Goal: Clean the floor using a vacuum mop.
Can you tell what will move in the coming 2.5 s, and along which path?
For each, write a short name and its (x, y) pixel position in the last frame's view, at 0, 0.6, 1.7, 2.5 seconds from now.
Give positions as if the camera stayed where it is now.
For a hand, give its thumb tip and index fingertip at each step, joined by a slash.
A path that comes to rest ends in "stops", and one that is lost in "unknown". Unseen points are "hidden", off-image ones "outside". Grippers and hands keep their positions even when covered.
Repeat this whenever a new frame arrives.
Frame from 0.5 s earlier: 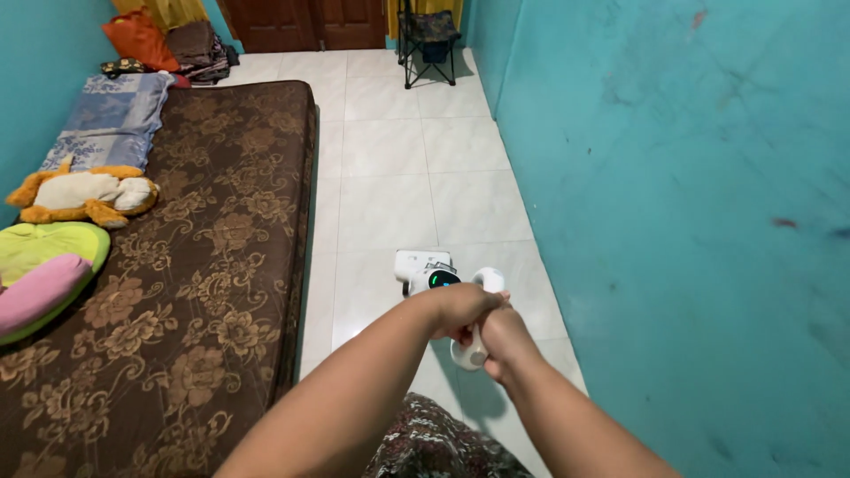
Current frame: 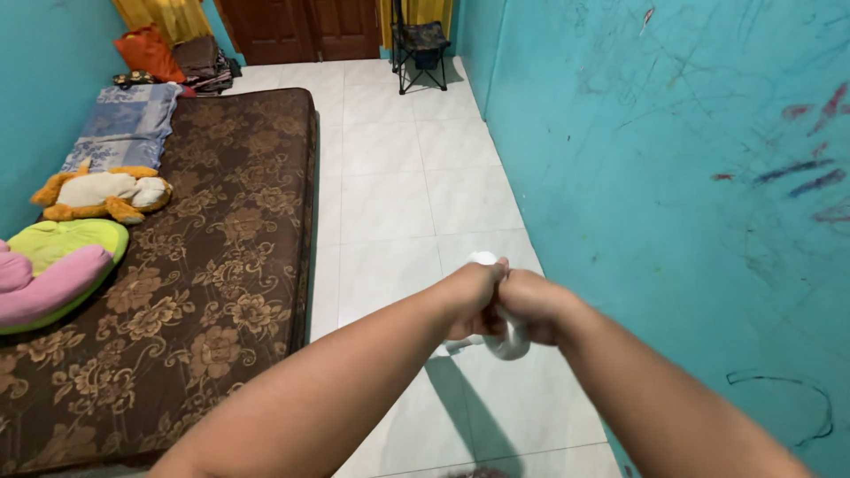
white vacuum mop: (481, 325) (418, 278) (350, 181) (357, 310)
left hand: (506, 262)/(511, 290) (461, 236)/(477, 263) (383, 193)/(385, 207) (392, 274)/(389, 303)
right hand: (485, 292)/(478, 306) (450, 263)/(444, 275) (364, 196)/(359, 203) (361, 284)/(353, 293)

